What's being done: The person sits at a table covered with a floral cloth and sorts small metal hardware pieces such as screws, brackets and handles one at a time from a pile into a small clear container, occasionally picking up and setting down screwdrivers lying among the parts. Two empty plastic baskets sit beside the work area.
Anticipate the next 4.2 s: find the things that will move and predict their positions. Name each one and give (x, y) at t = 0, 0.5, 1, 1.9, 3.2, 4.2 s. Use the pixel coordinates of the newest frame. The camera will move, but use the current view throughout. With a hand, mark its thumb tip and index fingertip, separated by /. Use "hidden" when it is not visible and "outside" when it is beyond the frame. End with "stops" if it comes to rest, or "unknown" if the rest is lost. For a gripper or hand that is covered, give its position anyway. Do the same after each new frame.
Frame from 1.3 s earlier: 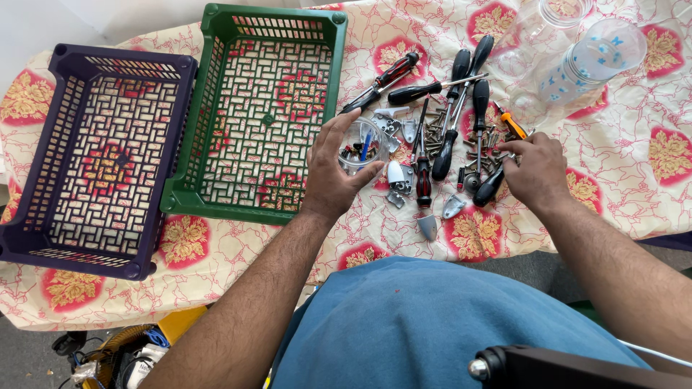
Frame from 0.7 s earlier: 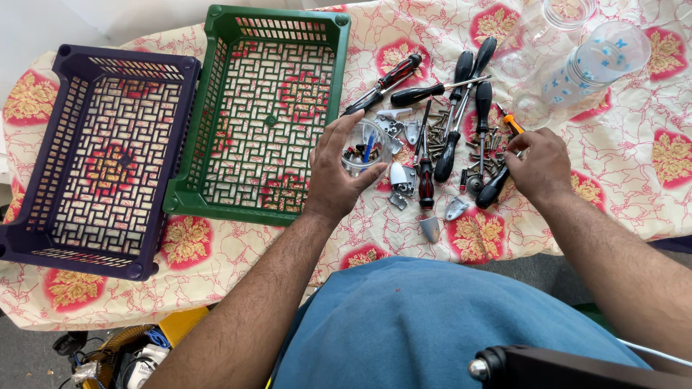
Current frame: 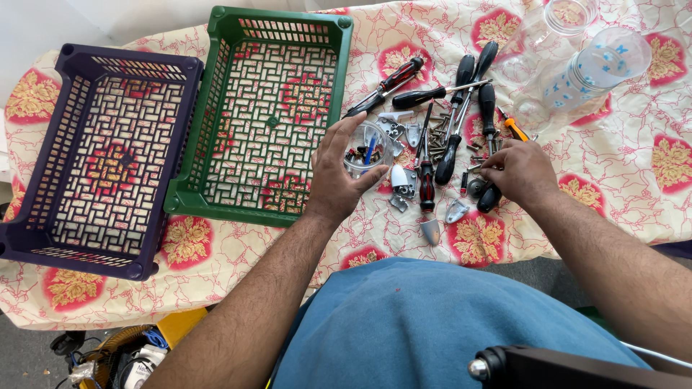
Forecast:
small metal screw: hidden (472, 149) (400, 138) hidden hidden hidden
left hand: (392, 170)/(362, 115) (391, 172)/(362, 117) (404, 160)/(385, 108) (356, 147)/(363, 139) (384, 166)/(356, 123) (388, 176)/(351, 121)
right hand: (481, 174)/(486, 168) (478, 156)/(479, 158) (412, 141)/(409, 148) (439, 142)/(430, 142) (399, 211)/(382, 183) (431, 167)/(433, 153)

